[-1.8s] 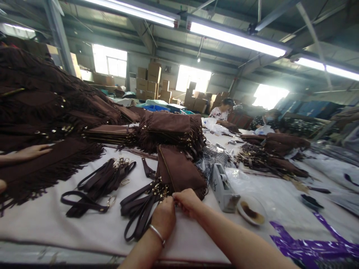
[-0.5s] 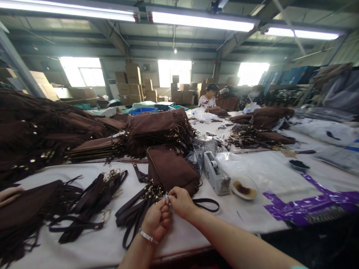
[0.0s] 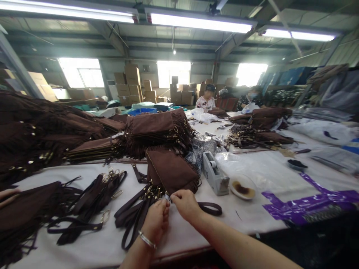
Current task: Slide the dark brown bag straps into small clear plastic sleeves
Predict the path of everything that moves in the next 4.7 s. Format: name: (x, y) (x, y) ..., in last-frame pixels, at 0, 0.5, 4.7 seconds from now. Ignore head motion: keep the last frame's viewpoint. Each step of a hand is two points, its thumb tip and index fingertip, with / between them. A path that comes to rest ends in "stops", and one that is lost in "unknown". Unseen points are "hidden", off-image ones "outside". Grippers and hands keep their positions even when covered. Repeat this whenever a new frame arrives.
narrow clear plastic sleeve: (167, 200) (164, 199) (155, 204)

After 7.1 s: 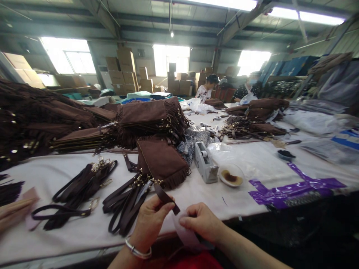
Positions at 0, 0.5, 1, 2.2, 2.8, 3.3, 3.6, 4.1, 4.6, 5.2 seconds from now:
dark brown wrist strap with gold clasp: (167, 199) (168, 205) (170, 205) (180, 212) (178, 214) (179, 215) (178, 220) (175, 221) (167, 220) (170, 209)
wider clear plastic sleeve: (187, 232) (187, 233) (182, 231) (188, 226) (185, 226) (185, 225) (182, 226) (177, 225) (168, 224) (170, 209)
left hand: (173, 204)/(173, 201) (174, 210)/(174, 207) (178, 215)/(179, 206) (173, 190)/(173, 190) (167, 202)/(167, 197) (165, 200)/(167, 205) (161, 197)/(164, 201) (161, 194)/(164, 197) (159, 189)/(162, 189) (158, 188)/(157, 189)
right hand: (182, 223)/(185, 229) (181, 227)/(180, 227) (177, 225)/(173, 223) (180, 203)/(182, 211) (177, 201)/(179, 208) (177, 200)/(179, 207) (173, 211)/(172, 203) (175, 220)/(171, 209) (166, 214)/(164, 209) (162, 196)/(162, 193)

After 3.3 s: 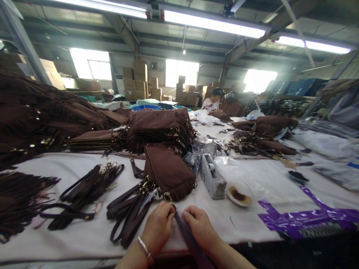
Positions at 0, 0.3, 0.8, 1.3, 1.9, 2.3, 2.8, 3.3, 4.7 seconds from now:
dark brown wrist strap with gold clasp: (185, 230) (184, 236) (181, 237) (173, 235) (176, 222) (167, 230) (154, 224) (154, 224) (165, 217)
wider clear plastic sleeve: (192, 243) (189, 244) (184, 242) (174, 239) (176, 222) (168, 229) (154, 224) (156, 221) (165, 217)
left hand: (172, 212)/(173, 218) (168, 208)/(171, 212) (169, 205)/(171, 208) (166, 199)/(169, 200) (165, 198)/(164, 199) (170, 211)/(170, 219) (161, 215)/(164, 221) (159, 207)/(162, 220) (168, 190)/(168, 200)
right hand: (184, 214)/(186, 221) (180, 225)/(178, 217) (181, 236)/(177, 223) (173, 227)/(170, 222) (169, 207)/(168, 204) (169, 217)/(166, 217) (170, 199)/(170, 202) (168, 203)/(169, 205) (170, 189)/(169, 193)

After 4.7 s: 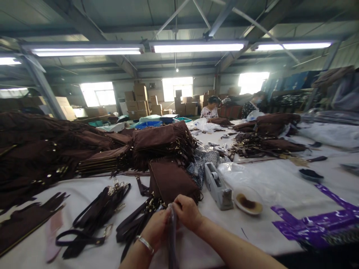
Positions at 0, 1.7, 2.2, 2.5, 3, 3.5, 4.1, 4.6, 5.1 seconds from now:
dark brown wrist strap with gold clasp: (172, 233) (183, 244) (181, 246) (173, 247) (168, 246) (169, 249) (169, 255) (172, 251) (171, 251)
wider clear plastic sleeve: (172, 233) (185, 254) (181, 248) (173, 247) (169, 241) (171, 238) (171, 243) (173, 244) (172, 246)
left hand: (173, 204)/(174, 215) (181, 228)/(181, 241) (180, 220)/(181, 223) (177, 225)/(176, 227) (172, 244)/(173, 250) (177, 248)/(172, 260) (175, 242)/(171, 256) (178, 244)/(176, 255) (171, 267)/(172, 260)
right hand: (175, 203)/(175, 207) (174, 204)/(176, 210) (176, 209)/(178, 214) (173, 212)/(177, 217) (176, 207)/(177, 209) (183, 185)/(182, 188) (181, 201)/(186, 209) (176, 210)/(173, 221) (177, 204)/(176, 209)

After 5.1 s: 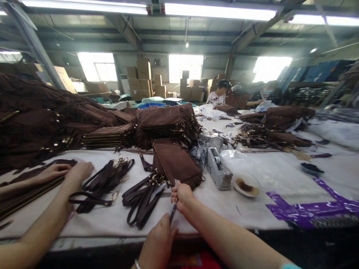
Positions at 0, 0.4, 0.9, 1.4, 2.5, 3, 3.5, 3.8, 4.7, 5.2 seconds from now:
dark brown wrist strap with gold clasp: (171, 217) (174, 204) (169, 207) (170, 207) hidden hidden (170, 201) (169, 204) (171, 208) (168, 218)
wider clear plastic sleeve: (172, 213) (174, 202) (172, 196) (171, 203) hidden hidden (173, 190) (173, 194) (173, 198) (170, 206)
piece of clear tape: hidden hidden hidden hidden hidden (227, 169) (227, 175) (206, 198) (172, 205) (173, 205)
left hand: (171, 228)/(172, 223) (177, 203)/(179, 195) (174, 198)/(174, 208) (178, 202)/(176, 210) unknown
right hand: (179, 180)/(177, 184) (179, 179)/(179, 185) (182, 185)/(183, 191) (174, 200)/(176, 202) (228, 161)/(230, 168) (230, 170)/(229, 173) (231, 178)/(231, 183) (210, 196)/(211, 204) (175, 205)/(175, 211) (178, 207)/(173, 205)

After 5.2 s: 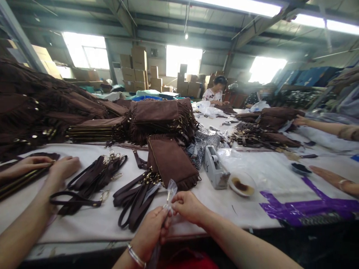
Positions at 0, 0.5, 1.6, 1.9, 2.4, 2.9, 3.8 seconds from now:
dark brown wrist strap with gold clasp: (164, 221) (163, 225) (171, 230) (171, 229) (175, 215) (177, 214) (171, 229)
wider clear plastic sleeve: (167, 208) (167, 210) (171, 228) (171, 228) (175, 202) (177, 200) (172, 223)
left hand: (170, 207)/(172, 215) (169, 207)/(170, 214) (170, 204)/(170, 211) (170, 207)/(171, 214) (172, 211)/(174, 222) (169, 226)/(176, 215) (183, 204)/(178, 215)
right hand: (175, 208)/(170, 206) (173, 210)/(168, 208) (174, 209)/(171, 211) (170, 208)/(175, 217) (178, 216)/(177, 221) (177, 227)/(173, 226) (193, 218)/(187, 215)

